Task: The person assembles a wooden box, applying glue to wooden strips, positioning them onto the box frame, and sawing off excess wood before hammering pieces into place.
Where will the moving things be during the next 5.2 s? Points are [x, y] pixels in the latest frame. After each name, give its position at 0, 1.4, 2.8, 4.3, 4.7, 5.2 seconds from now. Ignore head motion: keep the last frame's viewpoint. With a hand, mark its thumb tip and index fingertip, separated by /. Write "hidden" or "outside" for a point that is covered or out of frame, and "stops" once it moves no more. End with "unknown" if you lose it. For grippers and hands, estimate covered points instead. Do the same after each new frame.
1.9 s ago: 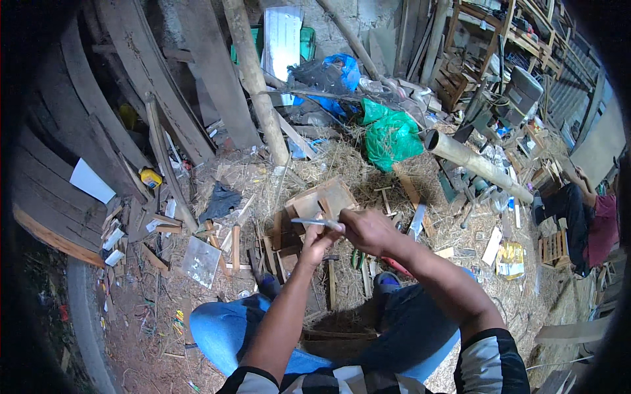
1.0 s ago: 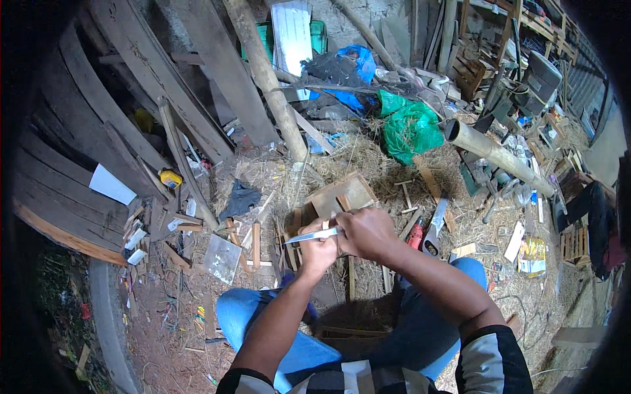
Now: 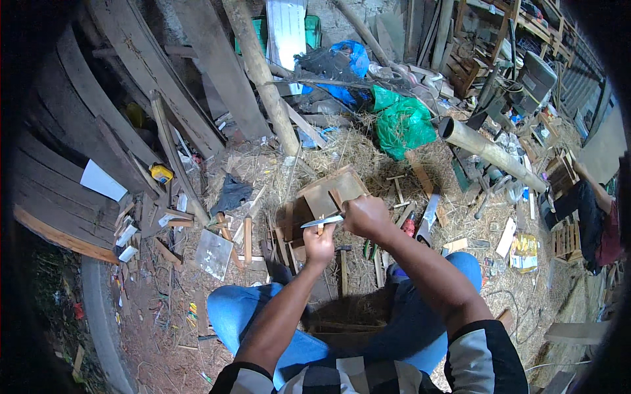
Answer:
knife with steel blade: [324, 221] [328, 225] [344, 192] [313, 237] [316, 235] [360, 212]
short flat orange-brown wooden strip: [320, 226] [326, 232] [326, 220] [319, 225] [322, 224] [350, 264]
left hand: [332, 223]/[335, 222] [340, 231]/[335, 239] [333, 224]/[333, 218] [327, 229]/[324, 236] [327, 228]/[326, 232] [350, 258]/[344, 267]
right hand: [349, 216]/[352, 213] [348, 221]/[356, 218] [337, 218]/[339, 214] [341, 229]/[342, 223] [338, 228]/[345, 224] [384, 196]/[391, 196]

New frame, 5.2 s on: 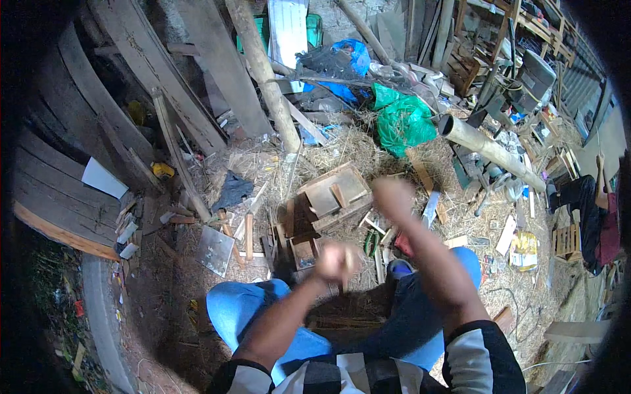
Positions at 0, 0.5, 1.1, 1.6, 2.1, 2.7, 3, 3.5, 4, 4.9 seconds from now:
knife with steel blade: [357, 209] [322, 226] [310, 244] [313, 244] [329, 201] [336, 201] hidden hidden hidden [416, 159]
short flat orange-brown wooden strip: [347, 260] [315, 235] [315, 232] [316, 234] [316, 235] [318, 225] [311, 220] [314, 199] [318, 188] [324, 179]
pale H-shaped wooden stick frame: [394, 188] [394, 188] [394, 188] [394, 188] [394, 188] [394, 188] [394, 188] [394, 188] [393, 183] [400, 157]
left hand: [347, 254]/[341, 262] [324, 231]/[317, 242] [325, 234]/[320, 245] [323, 238]/[318, 245] [333, 241]/[323, 236] [323, 229]/[323, 225] [313, 223]/[312, 223] [315, 201]/[313, 201] [319, 188]/[319, 192] [325, 181]/[324, 184]
right hand: [380, 193]/[387, 194] [344, 224]/[351, 222] [336, 238]/[341, 231] [336, 240]/[340, 231] [328, 220]/[341, 220] [330, 212]/[331, 223] [349, 194]/[350, 195] [393, 203]/[395, 207] [396, 201]/[400, 200] [402, 173]/[405, 171]

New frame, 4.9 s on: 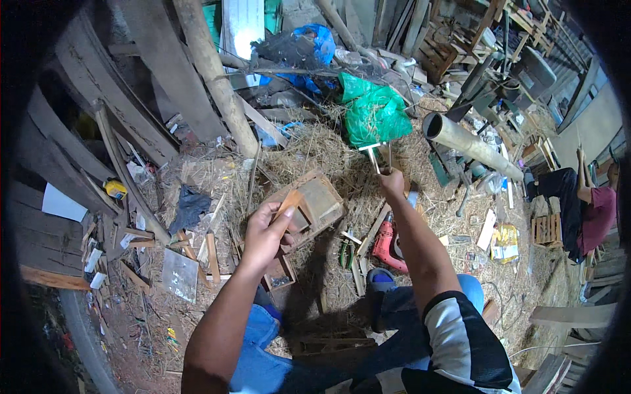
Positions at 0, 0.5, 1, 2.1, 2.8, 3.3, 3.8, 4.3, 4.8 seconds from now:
knife with steel blade: [389, 159] [354, 180] [341, 218] [329, 215] [324, 217] stops
short flat orange-brown wooden strip: [287, 206] [246, 196] [240, 213] [265, 228] [273, 236] [271, 235] [279, 239] stops
pale H-shaped wooden stick frame: [374, 160] [304, 184] [285, 230] [288, 236] [297, 248] [297, 256] [298, 256] stops
left hand: [289, 210]/[288, 211] [251, 205]/[252, 196] [223, 218]/[240, 206] [247, 229]/[262, 225] [255, 238]/[268, 235] [254, 237]/[266, 234] [264, 238]/[275, 239] [267, 243]/[276, 238] [273, 247]/[276, 236]
right hand: [374, 175]/[377, 173] [332, 203]/[331, 189] [325, 237]/[317, 218] [316, 240]/[311, 224] [314, 239]/[309, 225] [312, 241]/[310, 227] stops

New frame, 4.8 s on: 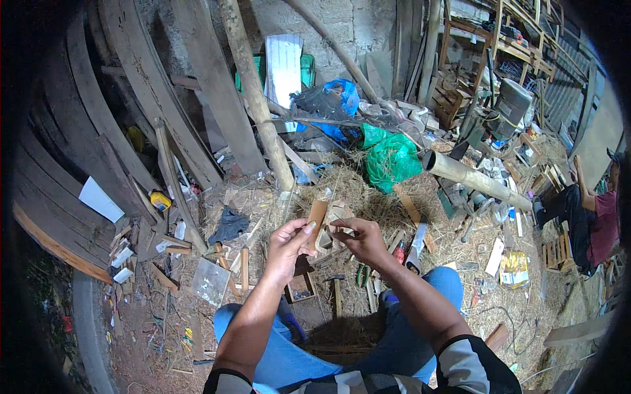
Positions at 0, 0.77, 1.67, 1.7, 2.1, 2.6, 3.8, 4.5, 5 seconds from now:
knife with steel blade: [344, 220] [335, 225] [339, 225] [339, 225] [336, 226] [340, 226] [339, 219] [304, 227] [301, 252]
short flat orange-brown wooden strip: [314, 223] [316, 229] [320, 230] [320, 230] [313, 229] [290, 221] [284, 228] [288, 239] [308, 245]
pale H-shaped wooden stick frame: [326, 234] [325, 241] [328, 242] [328, 242] [326, 240] [323, 226] [334, 211] stops
left hand: [309, 227]/[311, 223] [310, 227]/[311, 228] [317, 230]/[316, 231] [316, 231]/[316, 231] [309, 227]/[310, 228] [288, 219]/[287, 220] [295, 235]/[288, 221] [306, 233]/[299, 244] [316, 242]/[307, 254]
right hand: [335, 235]/[334, 225] [333, 240]/[328, 231] [334, 240]/[330, 231] [334, 240]/[330, 231] [335, 240]/[331, 230] [341, 233]/[340, 227] [346, 227]/[352, 225] [323, 230]/[333, 228] [327, 243]/[329, 240]

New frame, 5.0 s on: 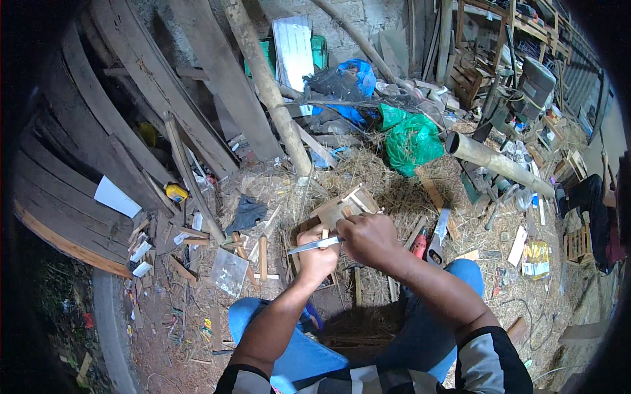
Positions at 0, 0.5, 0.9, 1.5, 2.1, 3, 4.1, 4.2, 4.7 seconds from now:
knife with steel blade: [317, 244] [346, 207] [315, 248] [367, 229] [350, 220] [358, 211] hidden hidden [361, 266]
short flat orange-brown wooden strip: [324, 237] [326, 254] [317, 253] [333, 269] [337, 245] [338, 242] [328, 232] stops
left hand: [333, 233]/[324, 247] [340, 247]/[329, 260] [328, 245]/[321, 255] [342, 253]/[331, 264] [345, 249]/[344, 247] [329, 236]/[335, 240] [328, 231]/[326, 230] [330, 231]/[329, 231] [324, 229]/[325, 233]
right hand: [345, 235]/[347, 232] [377, 204]/[380, 204] [346, 239]/[350, 238] [383, 206]/[385, 207] [342, 232]/[350, 235] [355, 223]/[360, 226] [377, 283]/[385, 281] [391, 271]/[400, 265] [419, 264]/[430, 259]

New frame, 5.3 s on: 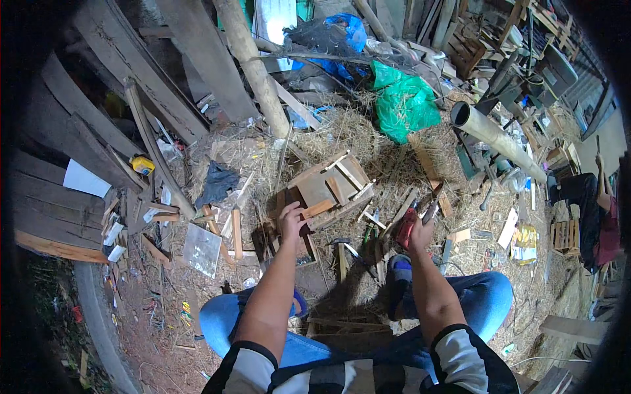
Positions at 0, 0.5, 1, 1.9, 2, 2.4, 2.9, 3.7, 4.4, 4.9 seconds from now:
short flat orange-brown wooden strip: [317, 209] [317, 207] [308, 197] [314, 198] stops
hand saw with dark handle: [432, 208] [408, 192] [327, 202] [316, 196] [316, 196] [318, 199] [320, 207] [323, 209] [319, 210] [315, 208]
left hand: [297, 208]/[295, 204] [313, 215]/[314, 205] [303, 193]/[300, 198] [301, 186]/[295, 191] [298, 185]/[292, 191] [298, 187]/[294, 192] [299, 188]/[298, 196] [305, 188]/[305, 197] stops
right hand: [415, 218]/[423, 215] [398, 204]/[402, 214] [350, 234]/[356, 239] [346, 242]/[356, 251] [346, 243]/[355, 252] [346, 249]/[356, 258] [347, 256]/[355, 261] [350, 257]/[357, 263] [346, 256]/[351, 260] [342, 257]/[347, 262]

